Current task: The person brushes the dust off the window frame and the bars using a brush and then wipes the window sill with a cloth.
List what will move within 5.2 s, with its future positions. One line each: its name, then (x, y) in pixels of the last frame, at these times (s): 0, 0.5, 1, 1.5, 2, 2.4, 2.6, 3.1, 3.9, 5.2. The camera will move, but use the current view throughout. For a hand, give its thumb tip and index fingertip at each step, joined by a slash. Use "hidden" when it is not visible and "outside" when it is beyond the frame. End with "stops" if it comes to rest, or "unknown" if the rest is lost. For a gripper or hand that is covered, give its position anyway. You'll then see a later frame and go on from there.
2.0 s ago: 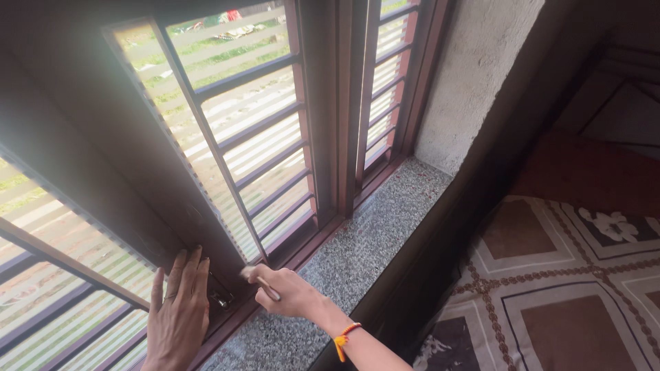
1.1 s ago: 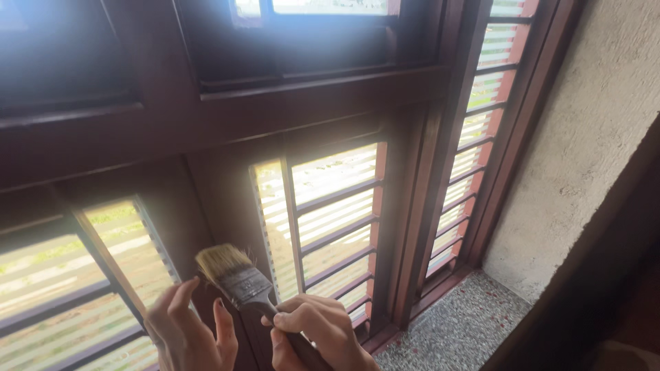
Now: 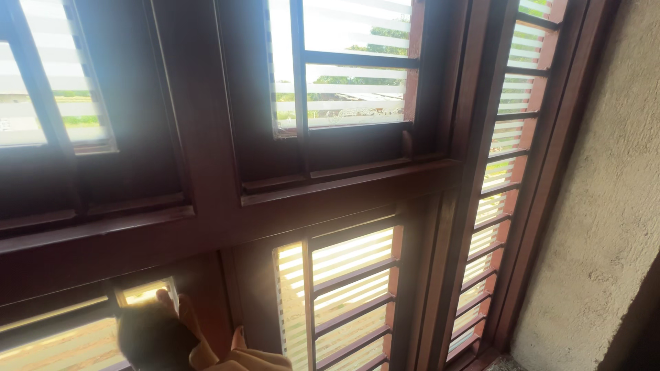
flat paintbrush with dark handle: (170, 350) (228, 325) (313, 286) (321, 328) (336, 356) (363, 313) (329, 323) (334, 316) (341, 298) (317, 353)
left hand: (229, 320)/(177, 293) (234, 320)/(183, 300) (237, 314)/(191, 282) (275, 311)/(255, 274) (267, 292)/(249, 283) (254, 293)/(233, 275) (246, 287)/(231, 276) (248, 291)/(231, 279) (246, 298)/(232, 283) (246, 341)/(226, 316)
right hand: (212, 341)/(229, 340) (239, 338)/(241, 354) (319, 319)/(311, 316) (329, 349)/(328, 349) (350, 370)/outside (375, 331)/(365, 327) (353, 327)/(334, 331) (340, 319)/(332, 313) (347, 292)/(344, 293) (318, 344)/(319, 351)

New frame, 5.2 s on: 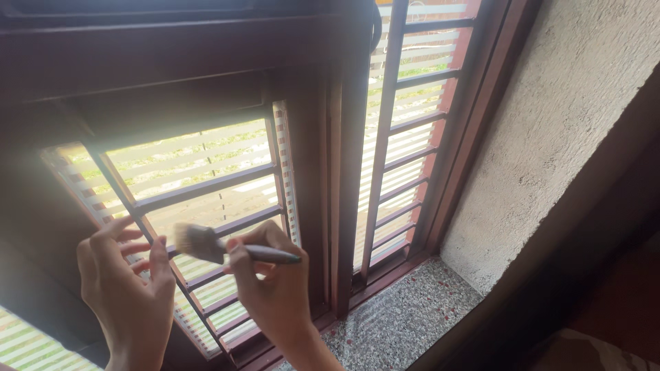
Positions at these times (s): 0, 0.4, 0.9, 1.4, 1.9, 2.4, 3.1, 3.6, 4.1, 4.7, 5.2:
flat paintbrush with dark handle: (227, 249) (241, 268) (282, 251) (280, 261) (242, 305) (286, 281) (288, 269) (279, 294) (258, 329) (261, 351) (273, 345)
left hand: (163, 242)/(130, 217) (180, 259)/(156, 240) (200, 272)/(180, 254) (196, 281)/(179, 266) (211, 288)/(186, 274) (207, 302)/(192, 288) (219, 310)/(190, 292) (205, 324)/(187, 287) (210, 323)/(193, 298) (222, 331)/(201, 315) (221, 351)/(220, 330)
right hand: (228, 241)/(230, 248) (229, 278)/(236, 282) (276, 260)/(279, 264) (282, 256)/(283, 262) (249, 299)/(252, 303) (282, 290)/(284, 287) (280, 268)/(287, 273) (271, 288)/(274, 290) (261, 319)/(264, 324) (263, 343)/(266, 349) (276, 339)/(275, 342)

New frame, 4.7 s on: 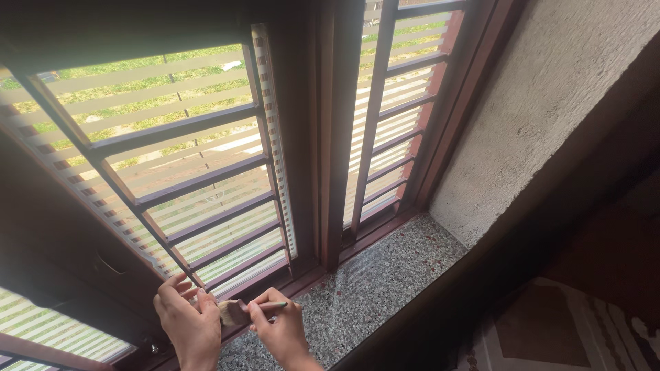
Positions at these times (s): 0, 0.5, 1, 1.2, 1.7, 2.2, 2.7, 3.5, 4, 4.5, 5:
flat paintbrush with dark handle: (247, 309) (260, 302) (287, 289) (257, 313) (286, 290) (333, 277) (299, 198) (316, 182) (313, 194) (307, 198) (307, 154)
left hand: (205, 290)/(181, 274) (207, 308)/(204, 288) (212, 334)/(207, 307) (206, 340)/(203, 320) (206, 344)/(205, 328) (208, 311)/(183, 297) (217, 225)/(208, 202) (214, 218)/(214, 209) (245, 182)/(245, 164) (250, 134)/(234, 83) (227, 115)/(211, 113)
right hand: (249, 301)/(253, 307) (263, 297)/(262, 299) (283, 294)/(281, 289) (253, 327)/(249, 320) (274, 306)/(275, 302) (332, 271)/(328, 273) (305, 215)/(300, 200) (327, 184)/(326, 166) (325, 173)/(316, 191) (327, 180)/(315, 199) (327, 155)/(318, 174)

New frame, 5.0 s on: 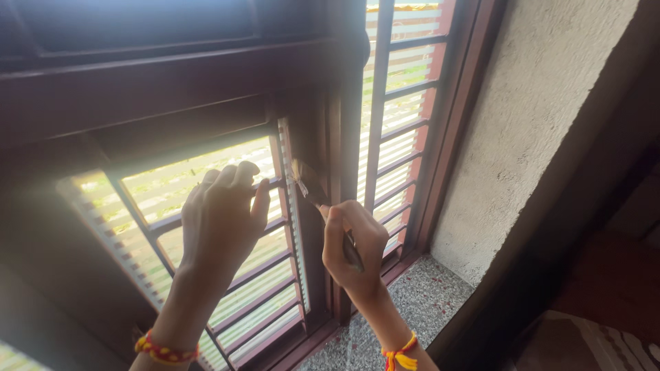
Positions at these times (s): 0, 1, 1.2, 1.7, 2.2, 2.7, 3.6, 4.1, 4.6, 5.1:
flat paintbrush with dark handle: (321, 206) (247, 177) (249, 168) (248, 176) (267, 224) (258, 227) (260, 287) (263, 283) (293, 239) (274, 220)
left hand: (262, 184)/(252, 184) (145, 170)/(151, 169) (135, 173)/(136, 161) (133, 173)/(129, 166) (140, 175)/(114, 166) (129, 159)/(115, 154) (212, 253)/(173, 233) (209, 257)/(182, 232) (189, 236)/(174, 228) (166, 211)/(125, 189)
right hand: (335, 206)/(329, 219) (257, 194)/(243, 198) (258, 182)/(243, 189) (242, 175)/(241, 187) (252, 200)/(264, 225) (252, 238)/(260, 241) (255, 284)/(260, 290) (253, 294)/(260, 287) (289, 235)/(295, 233) (278, 229)/(275, 221)

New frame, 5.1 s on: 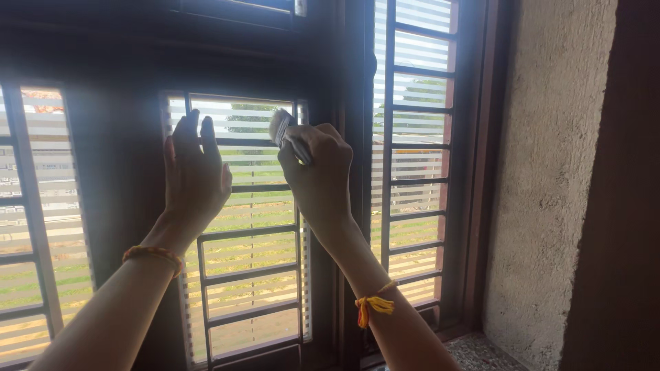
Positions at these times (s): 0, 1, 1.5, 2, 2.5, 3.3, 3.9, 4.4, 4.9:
flat paintbrush with dark handle: (289, 136) (255, 182) (280, 181) (309, 169) (292, 170) (303, 164) (262, 222) (215, 201) (198, 243)
left hand: (224, 161)/(205, 119) (230, 190)/(225, 138) (231, 201)/(231, 169) (232, 218)/(226, 178) (239, 238)/(238, 176) (235, 245)/(231, 179) (207, 242)/(203, 191) (184, 229)/(184, 213) (152, 200)/(188, 237)
right hand: (291, 145)/(290, 140) (260, 173)/(260, 175) (284, 182)/(285, 174) (304, 167)/(309, 163) (297, 164)/(299, 161) (297, 165)/(300, 166) (261, 208)/(266, 209) (217, 208)/(215, 195) (199, 245)/(196, 242)

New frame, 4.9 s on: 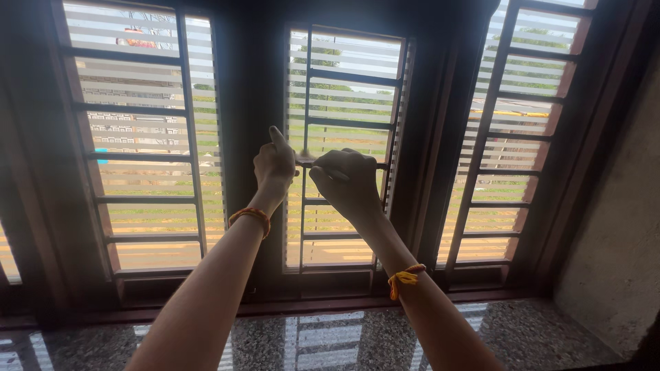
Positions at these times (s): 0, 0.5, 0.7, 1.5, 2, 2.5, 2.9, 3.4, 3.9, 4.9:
flat paintbrush with dark handle: (315, 165) (350, 146) (330, 144) (325, 143) (300, 102) (301, 137) (301, 131) (301, 177) (297, 214) (265, 287)
left hand: (272, 126)/(295, 164) (283, 117)/(285, 133) (284, 117)/(291, 140) (290, 154)/(300, 117) (268, 141)/(260, 98) (253, 161)/(242, 120) (291, 174)/(259, 115) (278, 196)/(264, 127) (256, 182)/(263, 137) (288, 174)/(272, 158)
right hand: (315, 166)/(313, 164) (356, 147)/(357, 139) (335, 142)/(334, 136) (330, 140)/(326, 137) (295, 115)/(295, 94) (302, 141)/(298, 133) (296, 146)/(295, 133) (300, 176)/(298, 174) (293, 225)/(295, 217) (265, 287)/(262, 287)

